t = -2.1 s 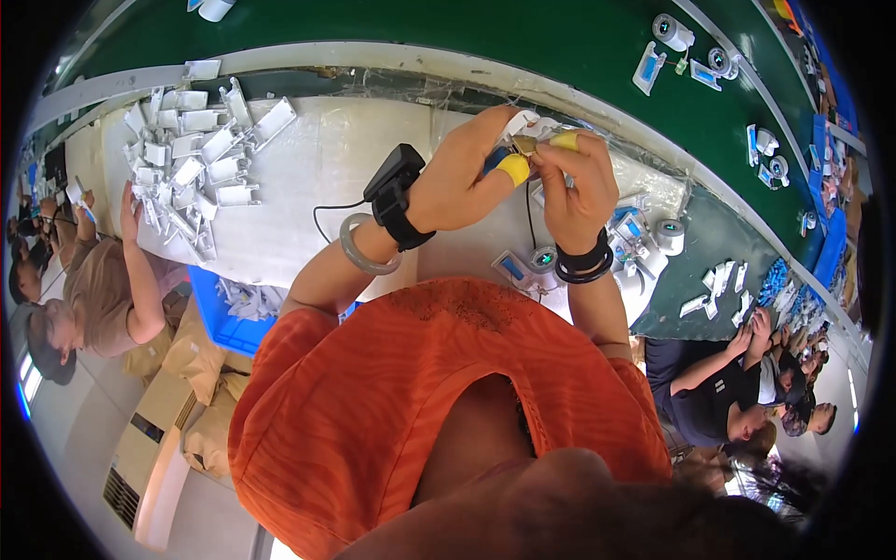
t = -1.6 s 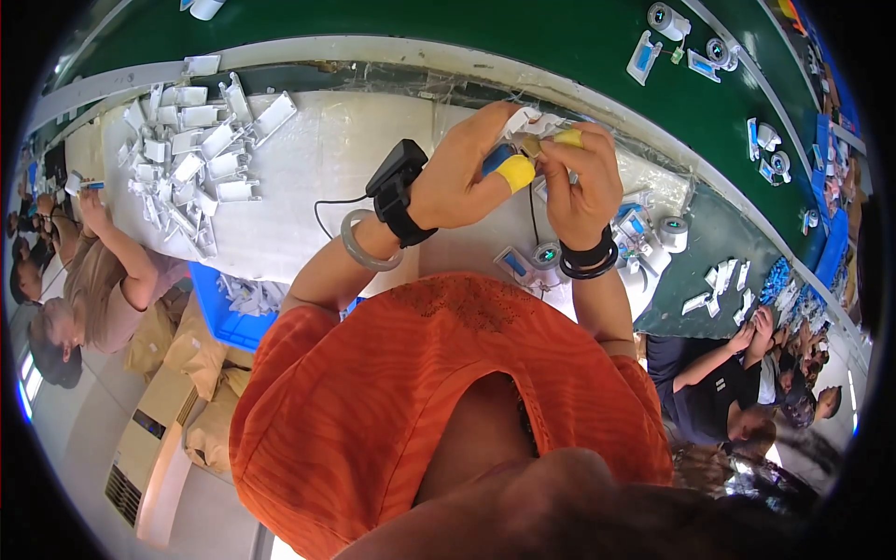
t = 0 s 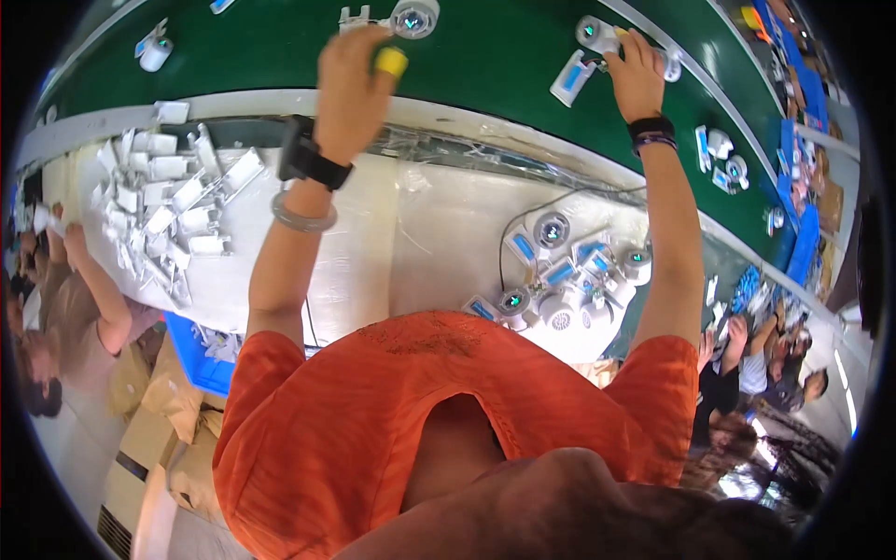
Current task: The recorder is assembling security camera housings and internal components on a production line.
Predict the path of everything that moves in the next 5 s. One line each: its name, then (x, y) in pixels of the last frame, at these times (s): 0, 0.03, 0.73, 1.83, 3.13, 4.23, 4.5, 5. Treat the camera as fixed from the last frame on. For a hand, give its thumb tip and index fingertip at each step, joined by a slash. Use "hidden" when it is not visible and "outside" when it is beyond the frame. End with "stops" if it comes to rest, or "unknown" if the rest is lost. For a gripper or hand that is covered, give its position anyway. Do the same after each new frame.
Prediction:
white round-headed housing with blue battery: (396, 20) (198, 108) stops
white round-headed housing with blue battery: (588, 53) (583, 53) (419, 354) (450, 219) (453, 222) (460, 224) (459, 221) (463, 167)
left hand: (378, 60)/(381, 27) (390, 80)/(398, 44) (437, 358)/(474, 327) (442, 209)/(470, 188) (477, 258)/(490, 187) (477, 236)/(489, 189) (474, 226)/(490, 185) (453, 163)/(473, 140)
right hand: (613, 68)/(608, 54) (607, 64)/(602, 51) (496, 366)/(480, 346) (490, 218)/(493, 208) (481, 221)/(486, 213) (487, 227)/(487, 221) (487, 225)/(486, 218) (504, 189)/(509, 172)

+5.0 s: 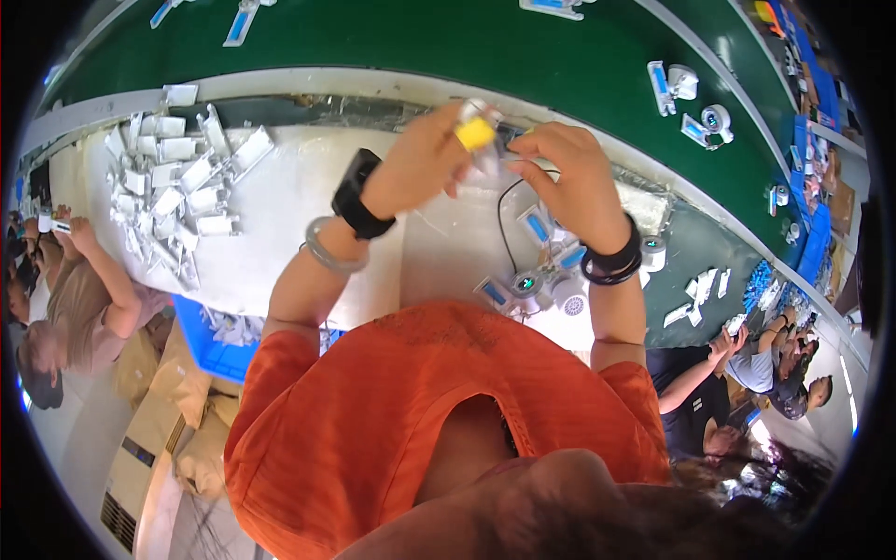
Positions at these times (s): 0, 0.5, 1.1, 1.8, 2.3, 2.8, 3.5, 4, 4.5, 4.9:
white round-headed housing with blue battery: (479, 136) (238, 14) stops
white round-headed housing with blue battery: (557, 6) outside (530, 205) (507, 208) (500, 195) (506, 196) (510, 193) (512, 192) (405, 73) (395, 82)
small brass-colored tool: hidden hidden hidden (522, 182) (512, 187) (512, 184) (513, 183) (523, 181) (534, 209) (541, 228)
left hand: (468, 135)/(487, 114) (377, 43)/(376, 5) (494, 210)/(511, 122) (508, 190)/(515, 169) (494, 209)/(511, 165) (502, 215)/(520, 165) (503, 211)/(523, 166) (503, 203)/(525, 168) (400, 30)/(413, 15) (520, 213)/(537, 203)
right hand: (520, 162)/(524, 145) outside (528, 230)/(524, 220) (537, 206)/(541, 195) (522, 206)/(528, 202) (521, 205)/(527, 200) (520, 202)/(525, 196) (519, 204)/(524, 199) (627, 215)/(635, 205) (703, 310)/(714, 312)

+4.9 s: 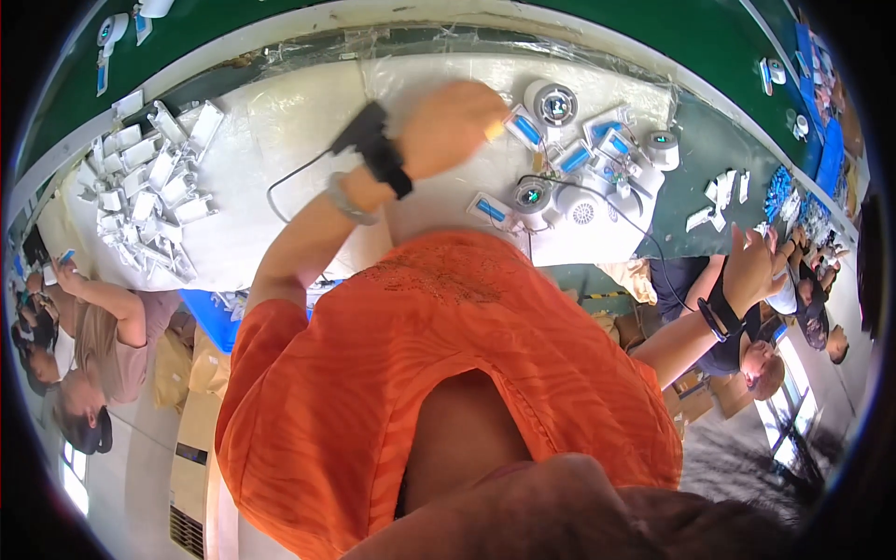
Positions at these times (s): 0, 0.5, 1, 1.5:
white round-headed housing with blue battery: (276, 18) (265, 36) stops
white round-headed housing with lit green display: (512, 204) (512, 204) (542, 261) (566, 297)
small brass-colored tool: (528, 139) (542, 159) stops
left hand: (484, 123)/(502, 107) (550, 194)/(568, 178) (531, 281)/(531, 275) (595, 346)/(582, 340)

